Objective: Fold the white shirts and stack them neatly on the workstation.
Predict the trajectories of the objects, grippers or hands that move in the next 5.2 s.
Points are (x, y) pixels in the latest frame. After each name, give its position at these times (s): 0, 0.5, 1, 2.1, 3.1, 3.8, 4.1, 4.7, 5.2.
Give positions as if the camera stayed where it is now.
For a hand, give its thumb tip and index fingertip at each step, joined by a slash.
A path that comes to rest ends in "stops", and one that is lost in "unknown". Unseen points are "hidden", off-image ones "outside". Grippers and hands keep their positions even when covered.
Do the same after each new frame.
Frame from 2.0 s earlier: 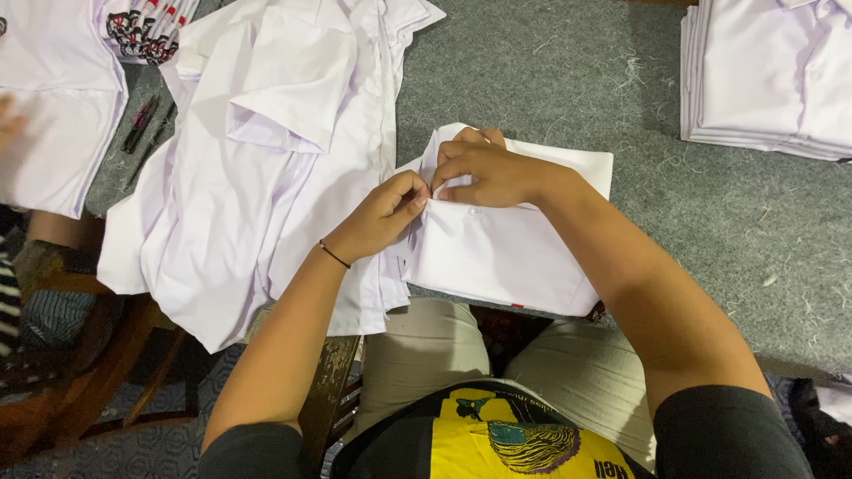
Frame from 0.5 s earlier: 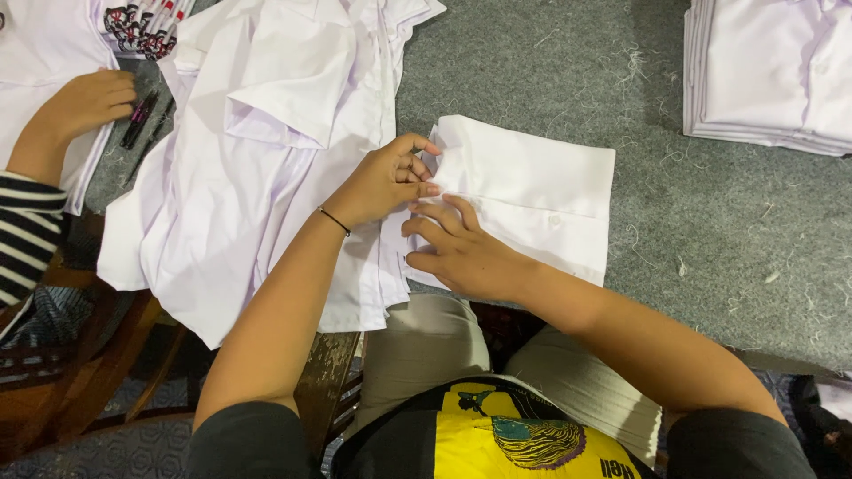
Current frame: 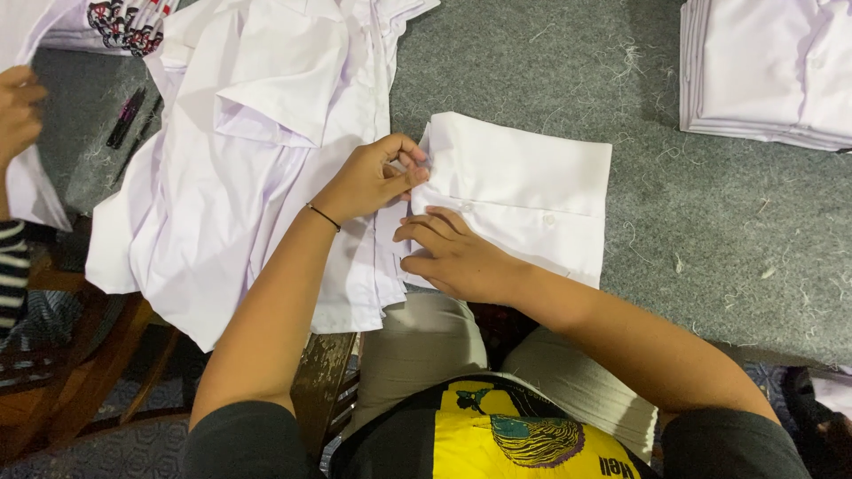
left hand: (427, 174)/(421, 161) (441, 164)/(440, 132) (450, 163)/(465, 121) (417, 203)/(417, 188) (411, 181)/(410, 187) (415, 188)/(417, 190) (419, 192)/(414, 187) (428, 204)/(412, 189) (447, 215)/(459, 192)
right hand: (418, 268)/(411, 268) (406, 282)/(404, 276) (404, 288)/(401, 277) (436, 199)/(426, 185) (430, 191)/(434, 196) (429, 183)/(432, 190) (429, 183)/(434, 192) (424, 184)/(427, 195) (476, 247)/(492, 189)

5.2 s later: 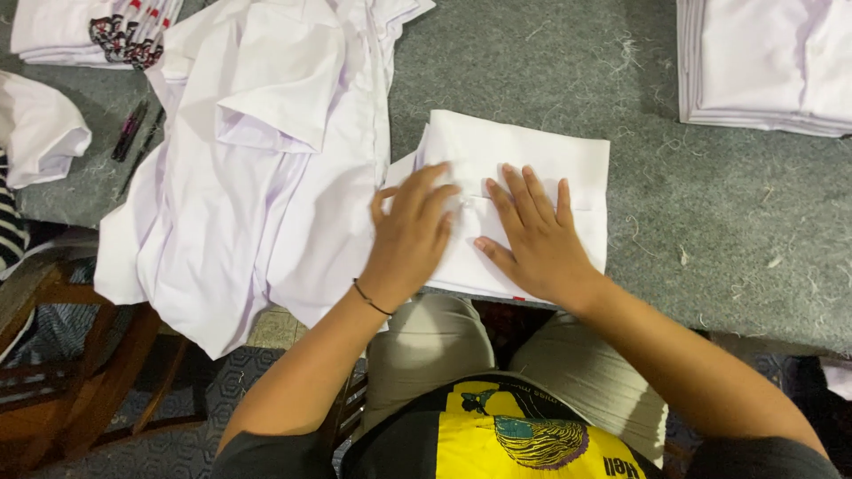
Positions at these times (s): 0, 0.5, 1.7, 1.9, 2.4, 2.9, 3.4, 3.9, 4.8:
left hand: (448, 214)/(458, 191) (478, 231)/(442, 175) (470, 227)/(432, 163) (470, 226)/(435, 163) (467, 225)/(443, 167) (467, 225)/(445, 169) (468, 225)/(446, 170) (469, 227)/(449, 172) (535, 296)/(535, 218)
right hand: (478, 245)/(491, 187) (515, 254)/(530, 193) (590, 98)/(586, 117) (634, 96)/(636, 68) (600, 150)/(571, 152) (614, 123)/(607, 110) (627, 96)/(632, 85) (635, 92)/(630, 86) (515, 193)/(502, 157)

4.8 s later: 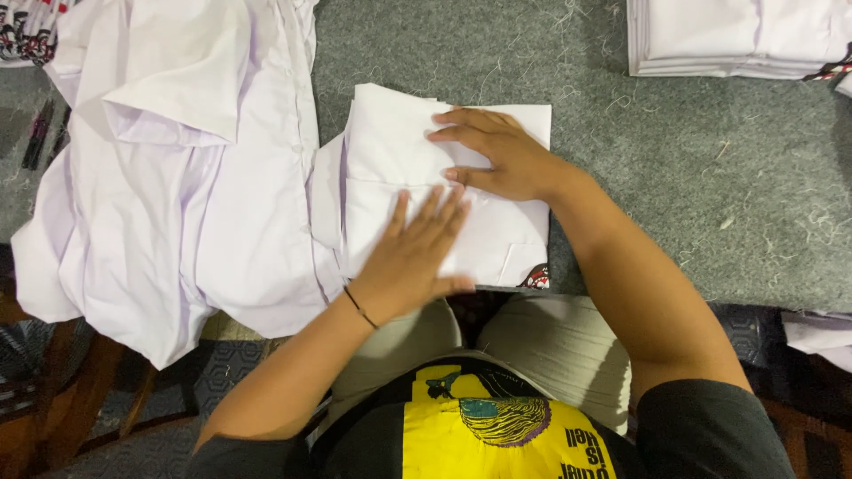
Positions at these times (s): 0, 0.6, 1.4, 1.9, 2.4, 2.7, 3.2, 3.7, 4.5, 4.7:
folded white collared shirt: (443, 190) (446, 191) (445, 192) (447, 193) (447, 192) (443, 188) (440, 193) (436, 189) (446, 183) (451, 168)
left hand: (475, 286)/(470, 204) (502, 382)/(524, 318) (553, 333)/(573, 277) (446, 191)/(424, 131) (375, 129)/(351, 96) (335, 219)/(323, 187) (336, 283)/(344, 258) (331, 286)/(323, 264) (347, 267)/(338, 264) (325, 233)/(311, 188)
right hand: (447, 178)/(432, 139) (447, 174)/(433, 142) (448, 175)/(435, 142) (450, 172)/(434, 141) (449, 174)/(435, 142) (429, 211)/(414, 175) (371, 278)/(369, 273) (363, 329)/(377, 321) (422, 235)/(392, 189) (508, 164)/(493, 188)

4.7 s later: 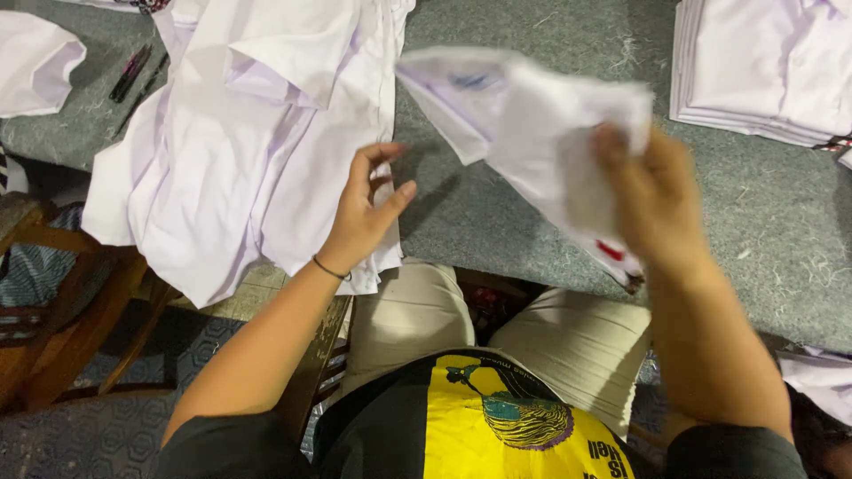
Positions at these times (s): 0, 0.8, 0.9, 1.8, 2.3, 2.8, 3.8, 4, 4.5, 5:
folded white collared shirt: (546, 140) (543, 188) (542, 189) (540, 190) (535, 192) (537, 190) (530, 185) (535, 187) stops
left hand: (411, 185)/(399, 149) (477, 155)/(452, 80) (480, 123)/(467, 66) (477, 91)/(477, 93) (470, 91)/(473, 94) (476, 98)/(481, 71) (583, 294)/(637, 243) (580, 258)/(610, 245) (477, 96)/(460, 104) (469, 116)/(463, 103)
right hand: (610, 133)/(577, 162) (627, 135)/(637, 108) (626, 130)/(626, 103) (614, 101)/(609, 109) (606, 99)/(609, 118) (604, 108)/(615, 110) (600, 110)/(606, 114) (598, 113)/(610, 101) (489, 157)/(480, 156) (466, 152)/(463, 159)

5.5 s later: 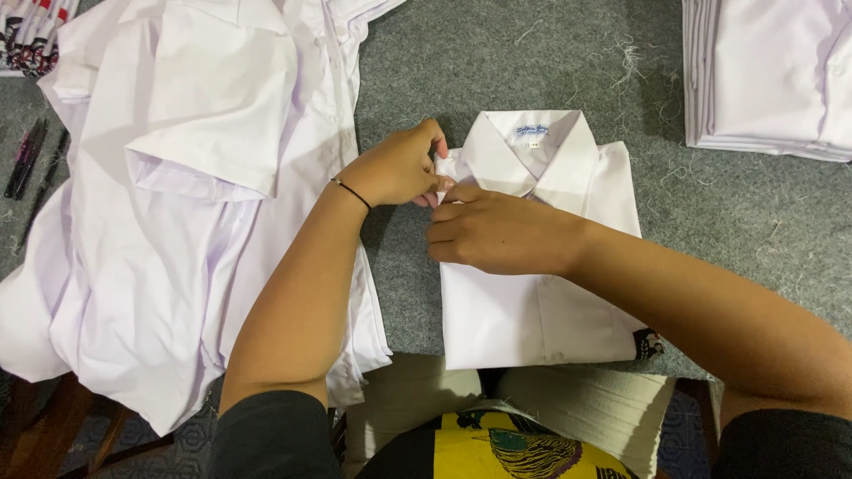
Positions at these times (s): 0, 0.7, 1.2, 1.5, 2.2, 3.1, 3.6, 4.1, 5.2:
left hand: (452, 187)/(444, 162) (445, 175)/(445, 157) (449, 162)/(446, 155) (443, 156)/(442, 151) (521, 160)/(521, 130) (523, 189)/(525, 130) (521, 180)/(531, 132) (517, 177)/(528, 137) (560, 197)/(540, 123)
right hand: (452, 247)/(453, 254) (443, 298)/(433, 245) (440, 312)/(426, 255) (438, 336)/(421, 272) (568, 175)/(564, 161) (524, 253)/(525, 241) (638, 151)/(632, 149) (630, 140)/(639, 148) (532, 202)/(554, 132)

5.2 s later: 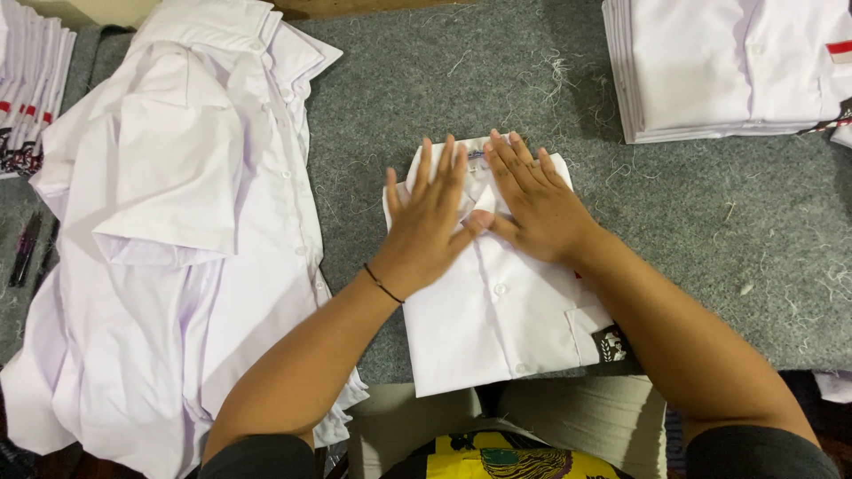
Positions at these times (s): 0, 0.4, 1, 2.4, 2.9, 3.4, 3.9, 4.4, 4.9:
left hand: (493, 212)/(465, 146) (499, 236)/(468, 165) (546, 373)/(540, 310) (453, 345)/(428, 285) (424, 342)/(397, 280) (416, 337)/(421, 287) (431, 305)/(436, 250) (415, 229)/(398, 183) (404, 202)/(399, 158)
right hand: (476, 219)/(488, 150) (495, 178)/(511, 129) (502, 277)/(501, 219) (562, 334)/(569, 271) (560, 352)/(550, 292) (536, 321)/(507, 279) (557, 202)/(546, 155) (541, 245)/(521, 210) (551, 184)/(546, 171)

